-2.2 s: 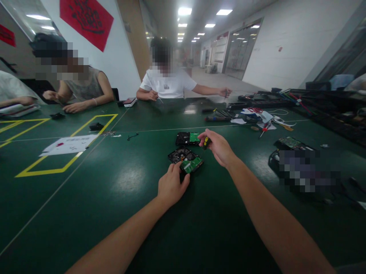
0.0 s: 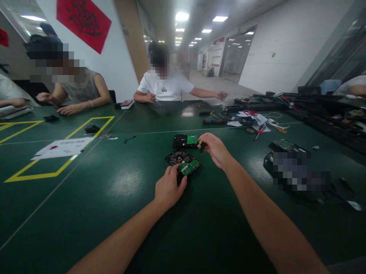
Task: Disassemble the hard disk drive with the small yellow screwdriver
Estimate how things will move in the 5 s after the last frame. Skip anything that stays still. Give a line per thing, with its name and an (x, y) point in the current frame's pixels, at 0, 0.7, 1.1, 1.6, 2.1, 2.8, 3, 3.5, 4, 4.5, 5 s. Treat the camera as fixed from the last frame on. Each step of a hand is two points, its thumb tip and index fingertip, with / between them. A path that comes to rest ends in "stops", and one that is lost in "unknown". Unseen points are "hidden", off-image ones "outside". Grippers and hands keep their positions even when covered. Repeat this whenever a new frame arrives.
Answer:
right hand: (201, 136)/(200, 140) (203, 133)/(198, 138) (201, 135)/(198, 139) (203, 133)/(198, 141) (199, 137)/(199, 140) (198, 136)/(194, 142) (201, 134)/(192, 141) (198, 136)/(194, 142) (202, 136)/(197, 141) stops

